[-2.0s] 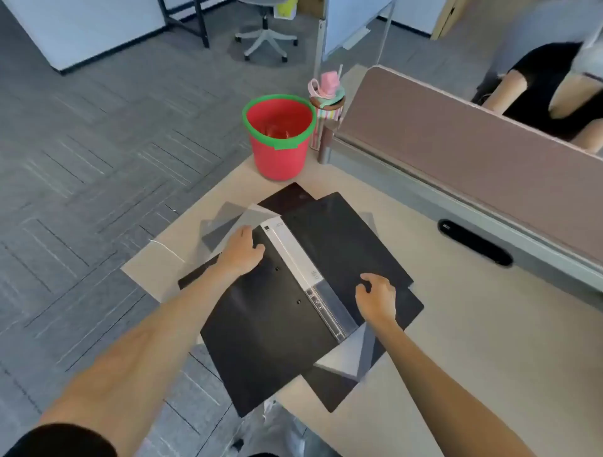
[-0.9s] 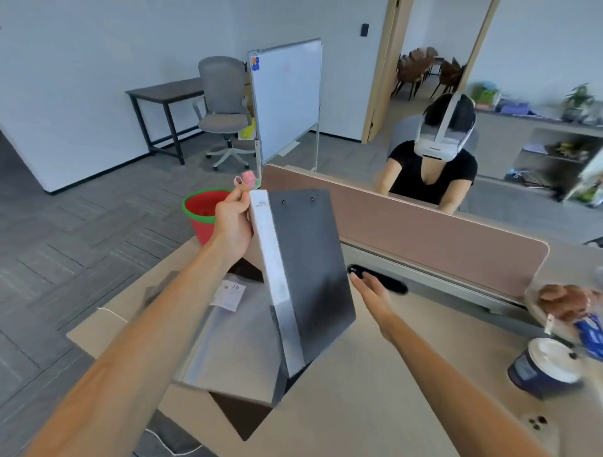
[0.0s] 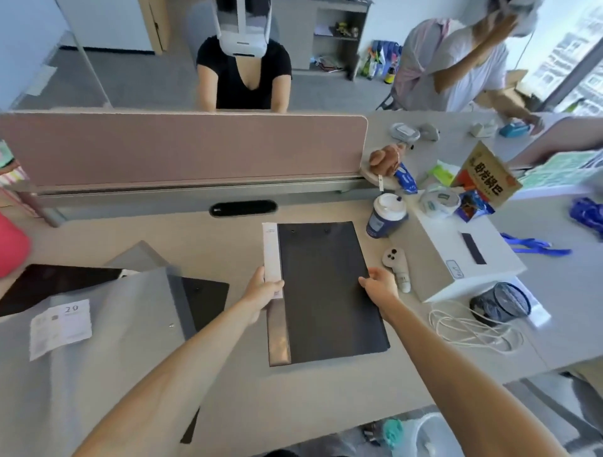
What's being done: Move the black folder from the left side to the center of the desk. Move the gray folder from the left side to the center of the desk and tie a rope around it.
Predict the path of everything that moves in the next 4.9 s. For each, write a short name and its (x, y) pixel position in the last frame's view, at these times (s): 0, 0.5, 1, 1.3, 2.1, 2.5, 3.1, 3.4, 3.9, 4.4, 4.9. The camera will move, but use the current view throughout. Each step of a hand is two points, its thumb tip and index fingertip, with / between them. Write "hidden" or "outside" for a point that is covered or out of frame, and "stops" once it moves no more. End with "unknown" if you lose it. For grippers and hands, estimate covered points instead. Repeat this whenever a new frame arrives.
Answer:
black folder with white spine label: (323, 292) (327, 278) stops
gray translucent folder with string: (80, 367) (80, 367) (80, 367) (75, 378) (53, 308) (135, 256) (227, 315) (221, 325) stops
left hand: (282, 281)/(275, 269) (271, 289)/(272, 277) (141, 401)/(139, 369) (89, 448)/(102, 399) outside (69, 273)/(53, 253) (199, 309)/(182, 290) (174, 327)/(166, 297) (218, 336)/(214, 302) (220, 339)/(215, 305) (220, 335)/(225, 299)
right hand: (362, 279)/(359, 274) (345, 274)/(341, 268) (213, 334)/(205, 337) (175, 343)/(191, 320) (136, 287)/(115, 277) (192, 249)/(188, 236) (305, 287)/(302, 289) (286, 283)/(284, 290) (250, 307)/(252, 311) (249, 297)/(243, 299) (253, 307)/(255, 305)

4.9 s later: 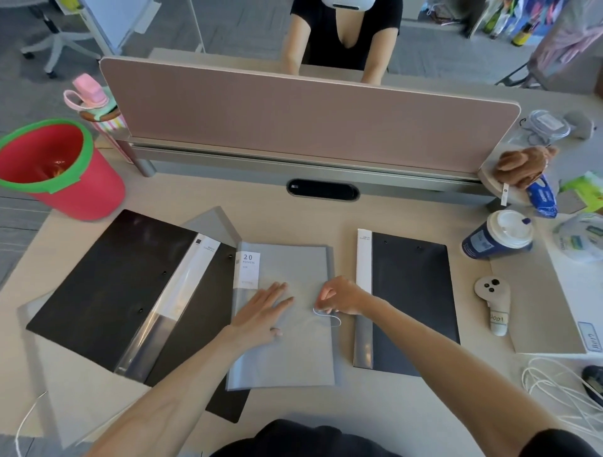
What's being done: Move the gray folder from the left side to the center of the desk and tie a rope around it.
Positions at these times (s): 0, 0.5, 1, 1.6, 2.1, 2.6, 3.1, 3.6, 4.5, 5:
left hand: (281, 327)/(292, 291) (281, 325)/(294, 290) (283, 325)/(294, 290) (282, 325)/(294, 290) (281, 326)/(292, 291) (281, 326)/(293, 291) (281, 324)/(290, 288) (282, 323)/(291, 289) (259, 331)/(262, 303) (258, 308)/(251, 295)
right hand: (320, 310)/(323, 308) (305, 307)/(300, 303) (336, 287)/(327, 293) (322, 311)/(324, 311) (308, 298)/(316, 296) (303, 302)/(311, 299) (324, 303)/(329, 300) (331, 304)/(322, 298) (334, 308)/(326, 300) (332, 318)/(327, 309)

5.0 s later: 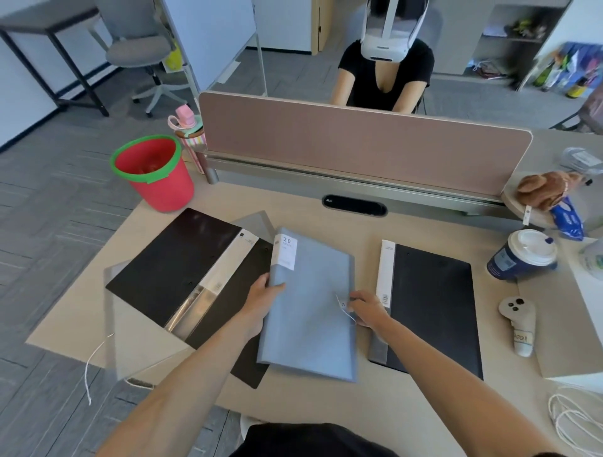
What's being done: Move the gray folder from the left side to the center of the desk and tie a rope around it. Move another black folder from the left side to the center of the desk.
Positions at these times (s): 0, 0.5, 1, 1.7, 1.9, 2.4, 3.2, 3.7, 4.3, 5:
gray translucent folder with string: (311, 303) (379, 301) (432, 314) (430, 307) stops
black folder with white spine label: (211, 285) (211, 285) (211, 285) (211, 285) (211, 285) (212, 281) (234, 261) (279, 241) (268, 230) (326, 299)
left hand: (286, 285)/(282, 277) (348, 277)/(348, 271) (398, 299)/(391, 282) (294, 327)/(293, 319) (253, 327)/(256, 317) (193, 325)/(205, 291) (208, 308)/(222, 285) (224, 265)/(222, 255) (222, 258)/(216, 237) (282, 304)/(284, 280)
right hand: (349, 308)/(346, 303) (420, 304)/(426, 302) (489, 325)/(488, 316) (359, 299)/(348, 297) (328, 301)/(320, 295) (286, 293)/(300, 284) (305, 287)/(309, 288) (332, 263)/(326, 246) (315, 258)/(312, 238) (389, 325)/(384, 311)

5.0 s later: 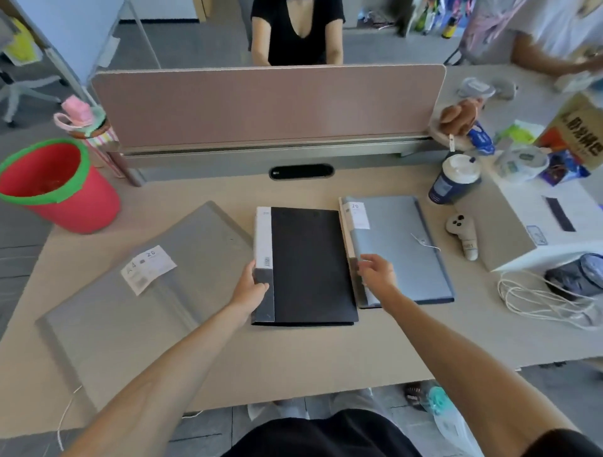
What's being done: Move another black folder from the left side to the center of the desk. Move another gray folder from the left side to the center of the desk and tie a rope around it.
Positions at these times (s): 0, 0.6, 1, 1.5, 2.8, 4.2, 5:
black folder with white spine label: (351, 253) (353, 259) (349, 275) (347, 263) stops
gray translucent folder with string: (398, 248) (394, 249) (390, 245) (389, 244) (378, 241) stops
black folder with white spine label: (303, 267) (312, 260) (332, 253) (327, 239) stops
gray translucent folder with string: (160, 302) (160, 302) (160, 302) (160, 302) (173, 296) (213, 285) (215, 300)
left hand: (264, 286)/(257, 263) (286, 261)/(282, 258) (331, 254)/(317, 244) (309, 277)/(308, 274) (192, 330)/(190, 301) (170, 326)/(177, 305) (210, 316)/(203, 284)
right hand: (367, 270)/(359, 260) (423, 248)/(420, 239) (422, 242)/(415, 239) (375, 242)/(367, 230) (262, 260)/(264, 252) (254, 282)/(243, 278) (278, 279)/(274, 280)

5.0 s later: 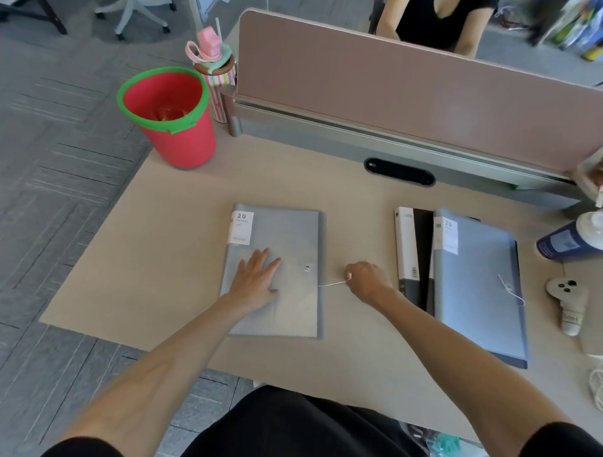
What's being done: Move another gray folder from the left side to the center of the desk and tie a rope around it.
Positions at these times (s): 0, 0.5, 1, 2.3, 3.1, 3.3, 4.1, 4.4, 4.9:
gray translucent folder with string: (275, 271) (275, 270) (277, 273) (277, 272) (276, 274) (277, 276) (309, 287) (383, 272) (506, 302)
left hand: (276, 290)/(277, 256) (287, 302)/(280, 255) (287, 304)/(280, 257) (288, 302)/(281, 256) (287, 302)/(283, 256) (287, 304)/(283, 257) (271, 258)/(274, 251) (352, 238)/(358, 235) (488, 281)/(476, 259)
right hand: (353, 278)/(347, 278) (315, 274)/(315, 285) (297, 258)/(305, 262) (317, 261)/(325, 266) (319, 285)/(313, 269) (325, 289)/(316, 271) (356, 281)/(360, 272) (438, 278)/(438, 263) (553, 305)/(557, 300)

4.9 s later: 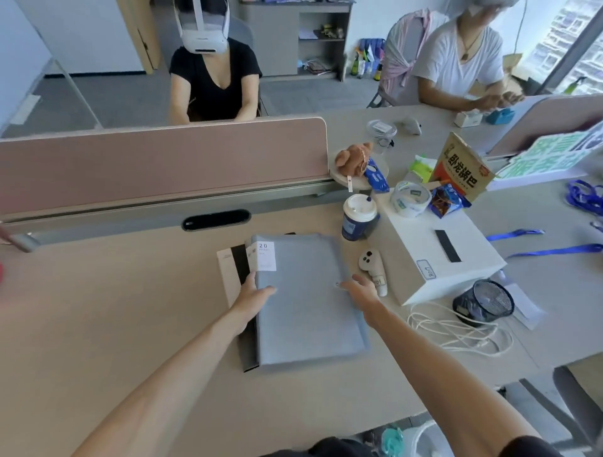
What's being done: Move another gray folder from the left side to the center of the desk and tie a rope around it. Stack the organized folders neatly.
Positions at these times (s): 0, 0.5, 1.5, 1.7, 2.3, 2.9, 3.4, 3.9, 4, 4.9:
black folder with white spine label: hidden hidden (269, 176) (263, 195) (258, 214) (268, 223) (271, 222) (281, 193) hidden hidden
gray translucent folder with string: hidden hidden (281, 187) (268, 208) (262, 226) (272, 230) (273, 233) hidden hidden hidden
black folder with white spine label: (236, 283) (236, 283) (211, 195) (257, 186) (250, 205) (265, 213) (269, 212) (279, 188) hidden hidden
gray translucent folder with string: (306, 299) (303, 295) (271, 255) (262, 258) (254, 271) (259, 273) (262, 271) (273, 255) (279, 263) (305, 268)
left hand: (275, 290)/(268, 273) (269, 289)/(253, 301) (242, 262)/(225, 239) (231, 266)/(218, 234) (226, 282)/(220, 245) (227, 267)/(209, 232) (231, 291)/(224, 251) (246, 272)/(236, 254) (255, 275)/(243, 264) (293, 273)/(270, 269)
right hand: (337, 284)/(350, 276) (334, 282)/(339, 272) (310, 251)/(320, 239) (302, 249)/(318, 235) (292, 262)/(311, 245) (301, 258)/(312, 243) (302, 280)/(312, 261) (305, 276)/(319, 259) (311, 279)/(328, 257) (336, 274)/(351, 259)

